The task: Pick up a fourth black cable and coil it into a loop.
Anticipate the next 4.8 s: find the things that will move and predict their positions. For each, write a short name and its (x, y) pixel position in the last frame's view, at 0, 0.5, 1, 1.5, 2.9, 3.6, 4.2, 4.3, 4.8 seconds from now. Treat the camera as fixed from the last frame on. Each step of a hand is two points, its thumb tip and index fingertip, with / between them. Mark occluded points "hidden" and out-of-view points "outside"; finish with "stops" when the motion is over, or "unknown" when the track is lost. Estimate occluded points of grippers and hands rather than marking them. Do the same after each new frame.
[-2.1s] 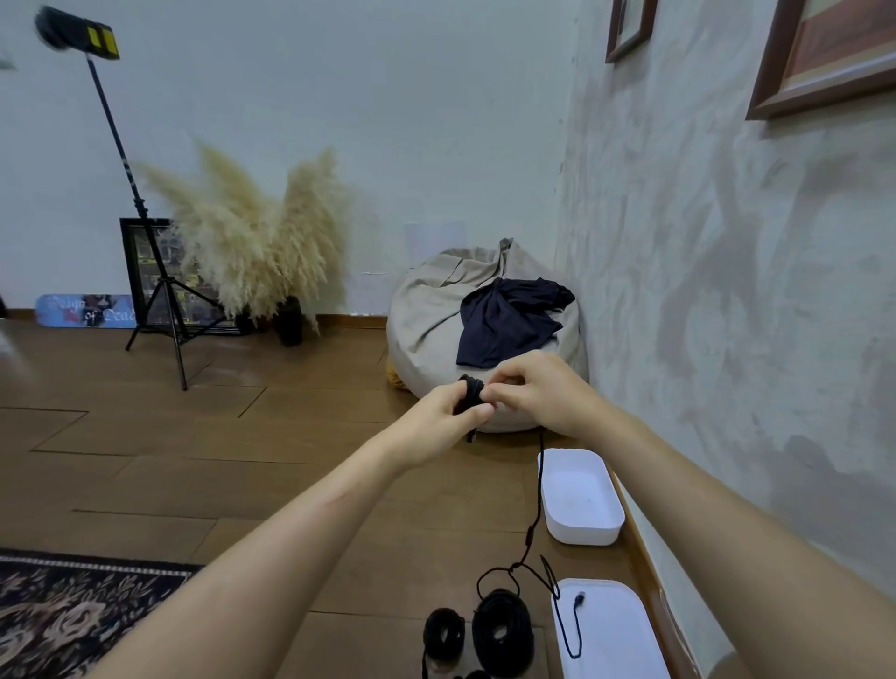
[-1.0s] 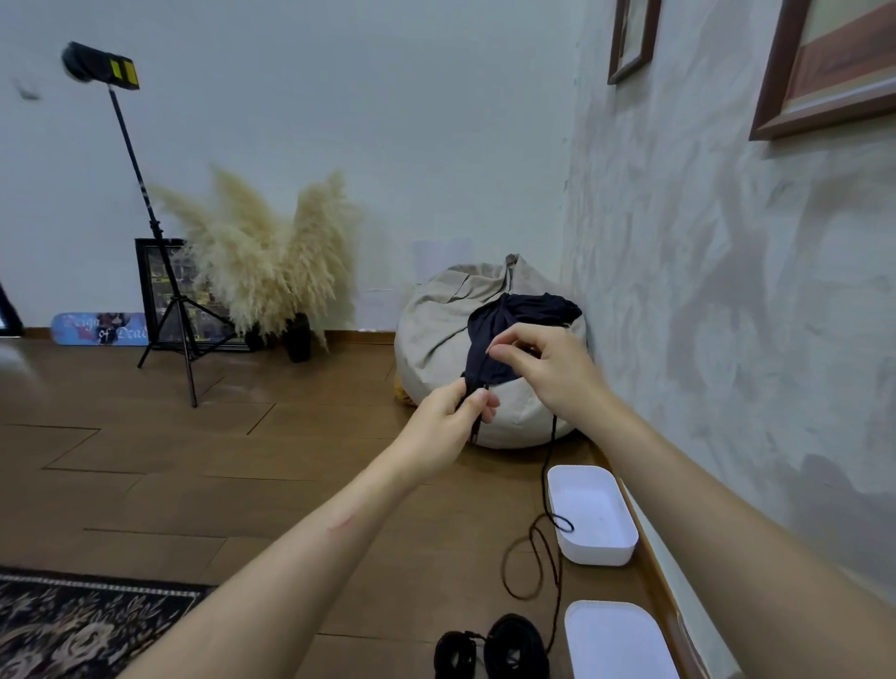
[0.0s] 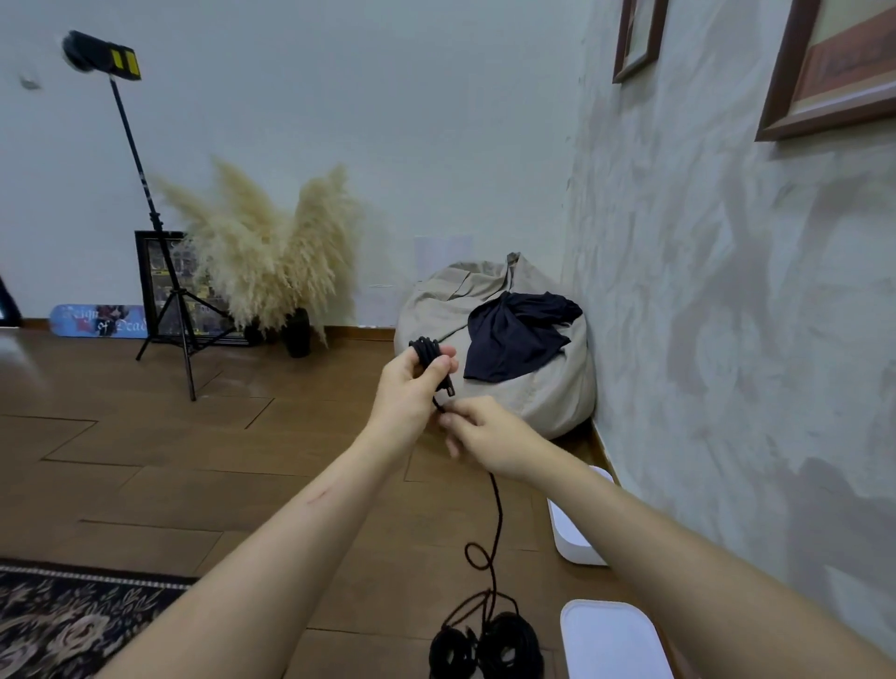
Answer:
black cable: (428, 354) (472, 395) (456, 393) (479, 400) (452, 386) (452, 398) (422, 389) (413, 385) (365, 373)
left hand: (443, 357)/(452, 351) (478, 389)/(497, 407) (466, 395)/(479, 410) (481, 401)/(496, 424) (462, 392)/(475, 397) (463, 398)/(470, 419) (432, 385)/(441, 404) (423, 383)/(433, 401) (373, 367)/(378, 395)
right hand: (442, 416)/(436, 436) (481, 392)/(479, 409) (492, 392)/(491, 398) (505, 377)/(505, 381) (476, 404)/(472, 419) (497, 403)/(493, 409) (446, 424)/(458, 410) (451, 428)/(456, 410) (505, 412)/(492, 418)

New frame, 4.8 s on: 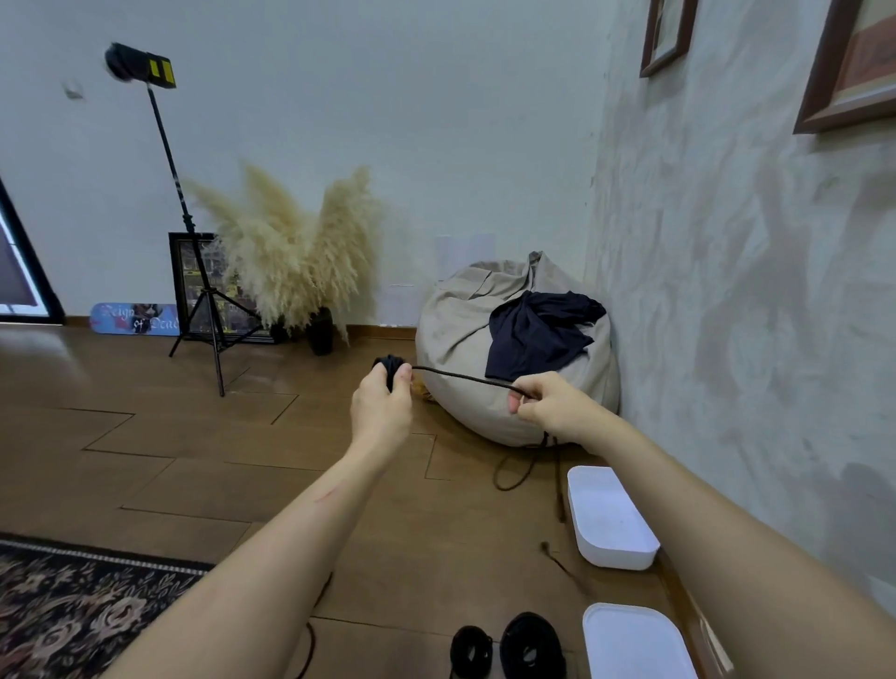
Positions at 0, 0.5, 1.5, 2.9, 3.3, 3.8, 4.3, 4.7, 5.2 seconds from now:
black cable: (392, 370) (348, 354) (477, 393) (497, 393) (501, 382) (452, 357) (466, 390) (485, 409) (476, 398)
left hand: (400, 363)/(403, 391) (356, 344)/(370, 367) (478, 386)/(501, 398) (505, 401)/(520, 415) (510, 392)/(524, 400) (463, 363)/(473, 361) (477, 394)/(485, 404) (495, 409)/(507, 429) (480, 393)/(495, 417)
right hand: (530, 410)/(516, 415) (517, 393)/(508, 395) (491, 385)/(489, 394) (504, 373)/(505, 373) (519, 377)/(503, 376) (467, 411)/(460, 431) (486, 407)/(476, 420) (495, 398)/(497, 401) (503, 407)/(509, 408)

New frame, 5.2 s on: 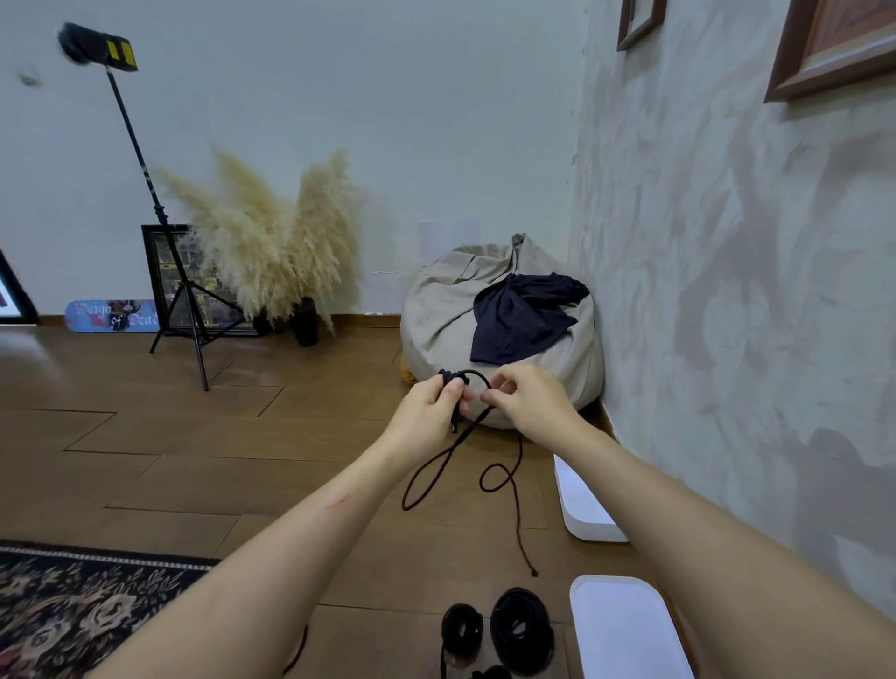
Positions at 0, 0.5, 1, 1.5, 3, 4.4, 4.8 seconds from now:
black cable: (454, 381) (446, 375) (444, 380) (411, 365) (466, 347) (441, 389) (445, 392)
left hand: (457, 376)/(473, 399) (448, 372)/(465, 392) (448, 376)/(462, 397) (414, 361)/(430, 380) (470, 349)/(487, 354) (449, 388)/(447, 411) (452, 391)/(443, 415)
right hand: (482, 389)/(487, 390) (480, 399)/(486, 392) (512, 402)/(492, 408) (492, 416)/(485, 421) (483, 382)/(470, 396) (467, 379)/(476, 366) (473, 387)/(469, 387)

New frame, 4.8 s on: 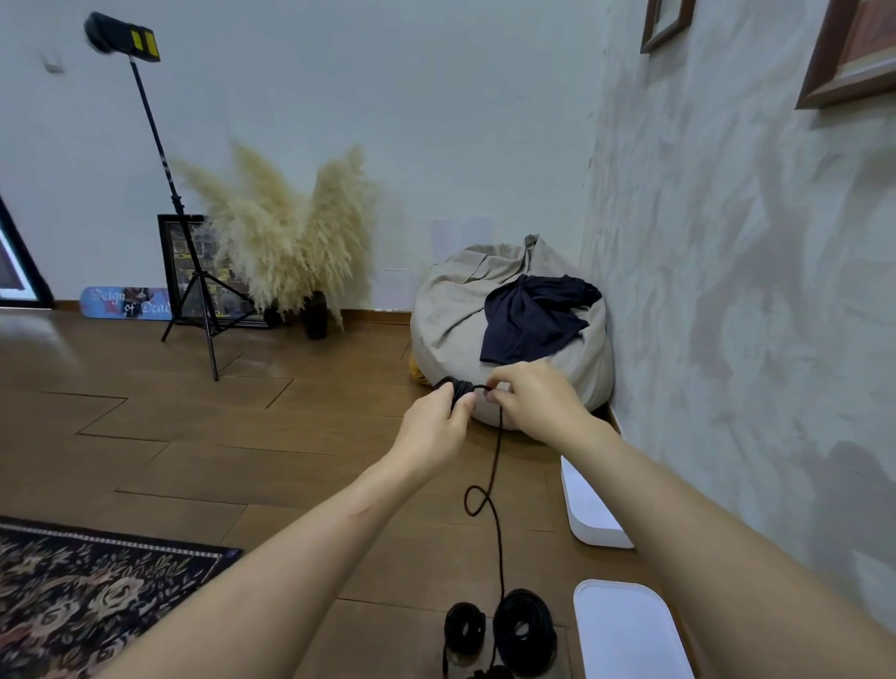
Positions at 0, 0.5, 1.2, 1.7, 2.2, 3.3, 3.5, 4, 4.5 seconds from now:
black cable: (461, 391) (463, 399) (461, 390) (456, 384) (443, 378) (488, 377) (496, 364) (437, 339) (472, 378)
left hand: (468, 390)/(458, 413) (472, 396)/(460, 420) (468, 389)/(453, 415) (463, 384)/(450, 411) (452, 375)/(446, 401) (492, 379)/(509, 392) (496, 365)/(514, 380) (457, 345)/(459, 342) (477, 371)/(496, 393)
right hand: (489, 386)/(484, 387) (496, 407)/(490, 408) (492, 420)/(489, 417) (506, 389)/(487, 388) (515, 386)/(486, 353) (502, 348)/(491, 351) (511, 351)/(495, 354) (460, 397)/(458, 419) (483, 376)/(480, 394)

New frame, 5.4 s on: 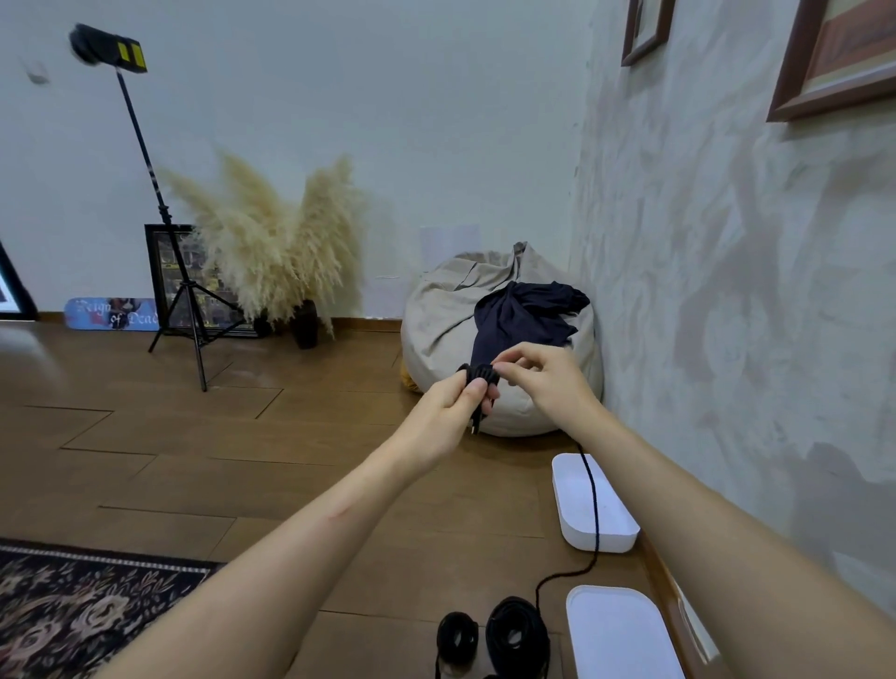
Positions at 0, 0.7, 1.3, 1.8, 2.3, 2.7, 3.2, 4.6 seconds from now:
black cable: (480, 375) (417, 353) (469, 395) (468, 392) (481, 384) (480, 379) (460, 354) (475, 392)
left hand: (479, 377)/(497, 395) (432, 358)/(438, 358) (484, 408)/(496, 405) (479, 397)/(490, 410) (486, 387)/(501, 402) (485, 381)/(499, 395) (463, 357)/(479, 357) (477, 392)/(492, 407)
right hand: (495, 362)/(491, 366) (441, 403)/(435, 427) (477, 391)/(484, 401) (484, 387)/(484, 399) (491, 368)/(487, 370) (493, 363)/(489, 366) (461, 407)/(446, 414) (488, 376)/(499, 377)

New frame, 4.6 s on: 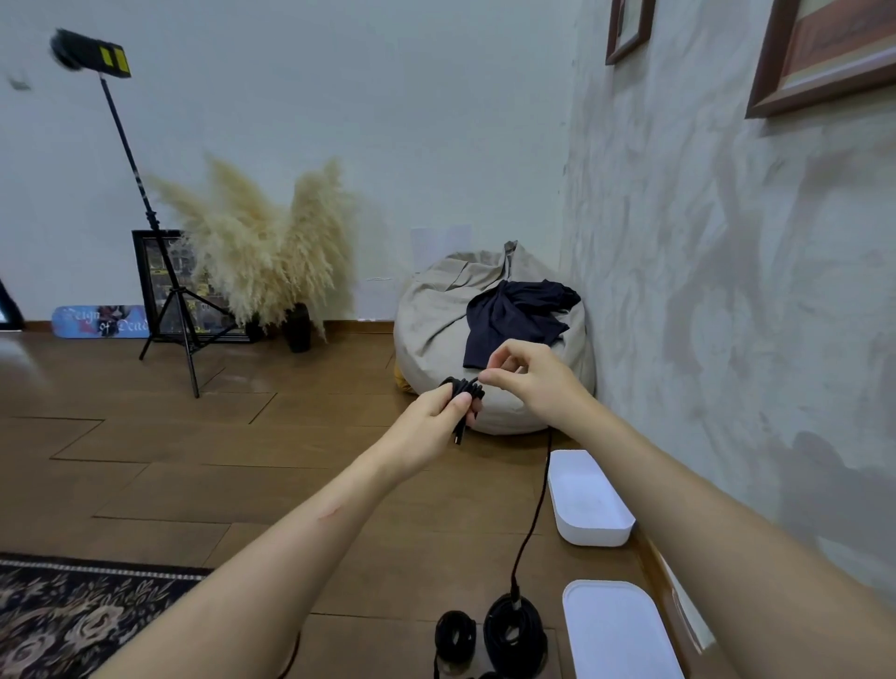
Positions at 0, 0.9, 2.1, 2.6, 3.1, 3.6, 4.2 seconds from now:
black cable: (465, 391) (409, 356) (462, 394) (465, 385) (463, 405) (466, 408) (467, 415)
left hand: (467, 390)/(482, 404) (425, 360)/(429, 368) (462, 391)/(478, 409) (466, 383)/(479, 400) (469, 394)/(470, 423) (466, 380)/(464, 405) (466, 401)/(470, 410)
right hand: (478, 374)/(488, 375) (436, 412)/(431, 434) (486, 376)/(485, 378) (488, 377)/(475, 377) (483, 415)/(447, 376) (478, 410)/(466, 391) (478, 410)/(469, 398)

